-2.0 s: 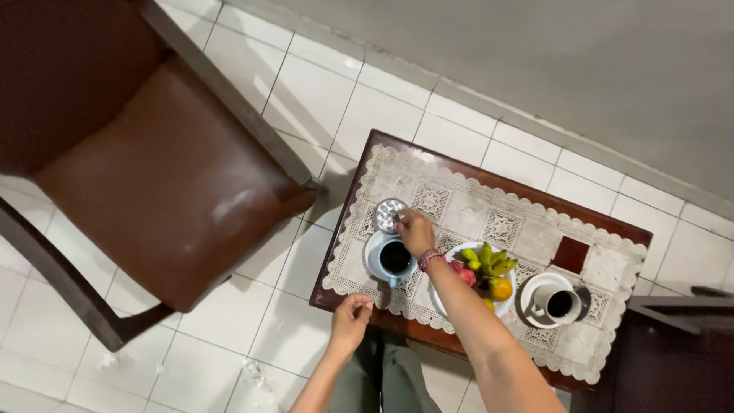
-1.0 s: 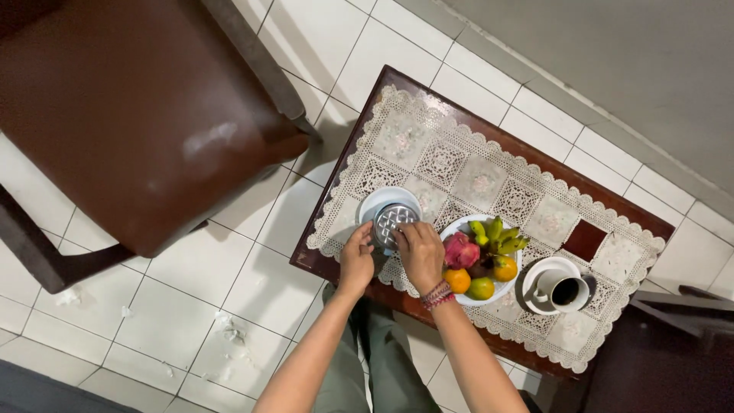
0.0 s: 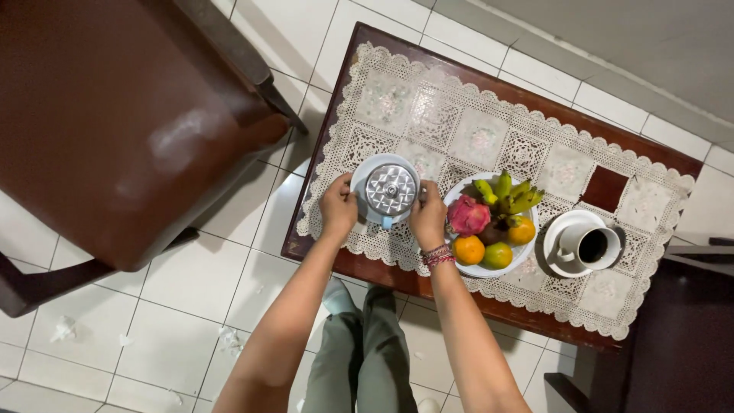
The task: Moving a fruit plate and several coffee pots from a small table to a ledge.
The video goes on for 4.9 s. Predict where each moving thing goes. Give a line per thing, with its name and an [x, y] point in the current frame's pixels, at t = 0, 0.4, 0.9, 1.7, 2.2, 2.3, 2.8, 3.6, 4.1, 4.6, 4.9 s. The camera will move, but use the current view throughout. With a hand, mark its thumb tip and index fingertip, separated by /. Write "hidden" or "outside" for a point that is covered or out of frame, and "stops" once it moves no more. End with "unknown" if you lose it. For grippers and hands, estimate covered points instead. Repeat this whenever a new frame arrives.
light blue cup with saucer: [385, 189] [391, 199] outside hidden hidden hidden hidden hidden hidden hidden hidden
shiny patterned metal lid: [390, 189] [401, 195] outside hidden hidden hidden hidden hidden hidden hidden hidden
left hand: [354, 194]/[353, 177] [352, 206]/[348, 180] outside unknown
right hand: [417, 199]/[422, 182] [426, 209]/[433, 186] outside/[507, 313] unknown

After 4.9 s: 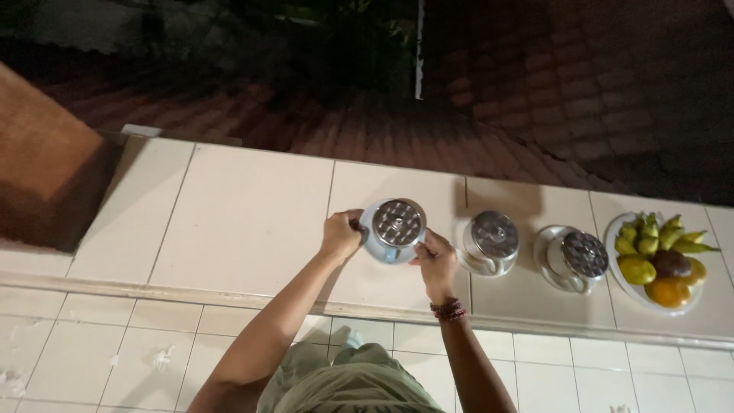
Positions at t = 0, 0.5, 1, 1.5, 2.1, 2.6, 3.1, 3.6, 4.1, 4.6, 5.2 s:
left hand: [361, 230]/[368, 215] [356, 245]/[349, 223] outside/[81, 401] outside outside outside outside outside outside outside outside
right hand: [416, 245]/[420, 226] [433, 254]/[437, 237] [314, 261]/[319, 246] outside outside outside outside outside outside outside outside

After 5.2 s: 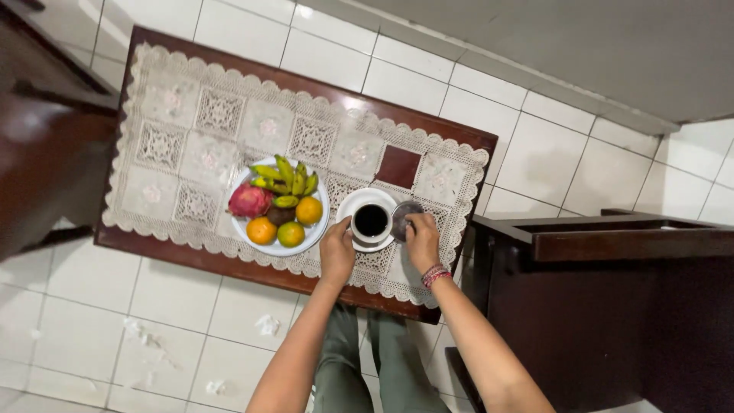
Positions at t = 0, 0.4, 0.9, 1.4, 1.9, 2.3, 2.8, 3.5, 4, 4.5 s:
white cup with saucer: [369, 220] [369, 220] [369, 220] [365, 220] [381, 262] outside outside hidden hidden hidden
gray patterned metal lid: [408, 219] [397, 224] [366, 226] [370, 221] [388, 265] outside outside hidden hidden hidden
left hand: [347, 233]/[348, 217] [354, 246]/[350, 238] [335, 245]/[332, 233] [348, 226]/[331, 214] [336, 286]/[325, 252] outside unknown
right hand: [409, 226]/[407, 217] [396, 232]/[397, 224] [366, 228]/[369, 216] [396, 223]/[394, 210] [431, 264]/[425, 243] outside/[474, 397] outside unknown

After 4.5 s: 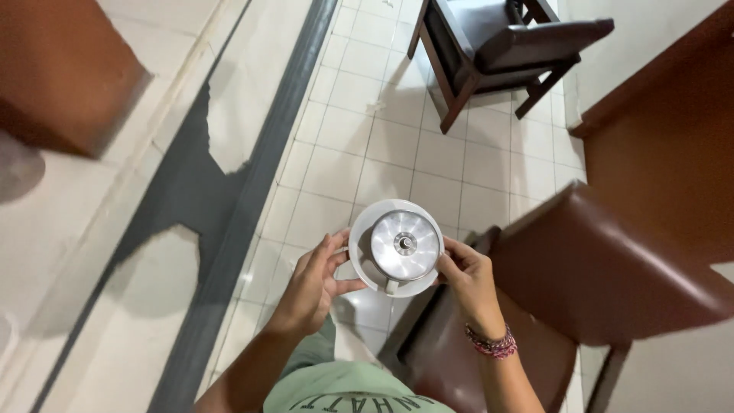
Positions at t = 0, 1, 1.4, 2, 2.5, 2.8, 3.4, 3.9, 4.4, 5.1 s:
white cup with saucer: [397, 249] outside outside outside outside outside outside hidden hidden hidden
gray patterned metal lid: [405, 244] outside outside outside outside outside outside hidden hidden hidden
left hand: [326, 239]/[351, 234] outside outside outside outside outside outside [329, 88]/[321, 93] [362, 211]/[358, 213] outside
right hand: [437, 255]/[432, 239] outside outside outside outside outside outside [237, 25]/[220, 23] [255, 194]/[247, 203] outside

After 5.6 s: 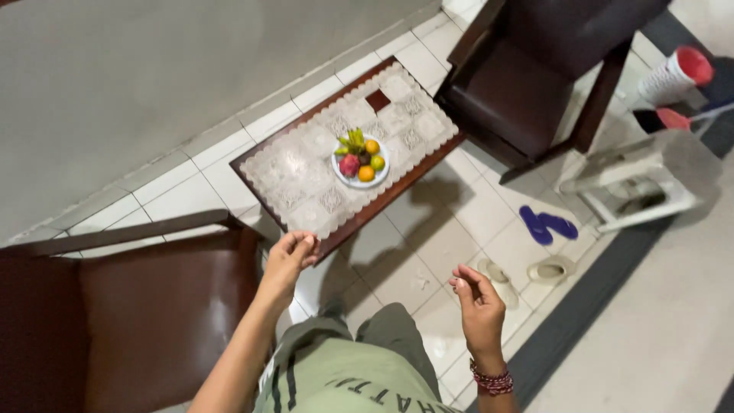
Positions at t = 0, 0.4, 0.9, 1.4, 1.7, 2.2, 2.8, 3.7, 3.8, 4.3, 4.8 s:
white fruit plate with dragon fruit, bananas and oranges: [360, 161] [360, 161] [360, 161] [355, 155] [354, 152] [359, 106] [412, 60] outside outside outside outside
left hand: [309, 239]/[314, 240] [330, 195]/[333, 196] [348, 184]/[345, 184] [341, 177]/[338, 173] [341, 176]/[336, 172] [338, 134]/[332, 130] [378, 112]/[368, 108] outside outside outside outside
right hand: [459, 281]/[459, 266] [421, 151]/[416, 145] [382, 127]/[379, 127] [370, 134]/[368, 135] [368, 129]/[368, 132] [380, 82]/[377, 86] [431, 14]/[423, 22] [232, 379]/[233, 379] outside outside outside

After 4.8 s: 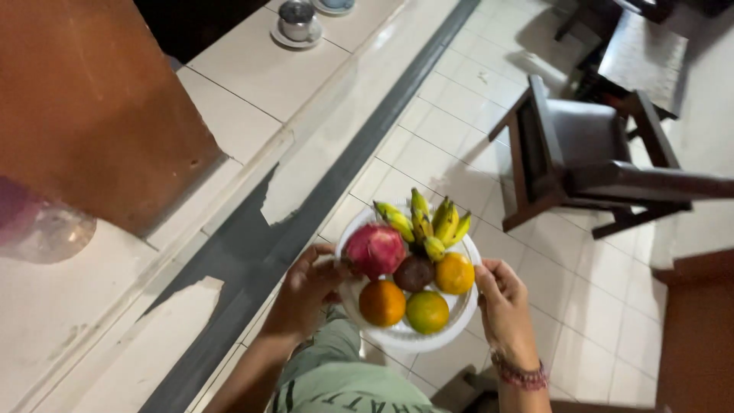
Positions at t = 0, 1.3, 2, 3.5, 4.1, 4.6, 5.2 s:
white fruit plate with dragon fruit, bananas and oranges: [411, 275] [269, 112] [251, 110] [220, 86] [220, 86] hidden hidden
left hand: [345, 267]/[344, 258] [239, 100]/[230, 95] [222, 99]/[216, 92] [306, 214]/[305, 216] outside outside outside
right hand: [481, 266]/[471, 264] [288, 46]/[282, 52] [274, 38]/[264, 41] [266, 91]/[253, 77] [254, 324]/[233, 326] outside outside

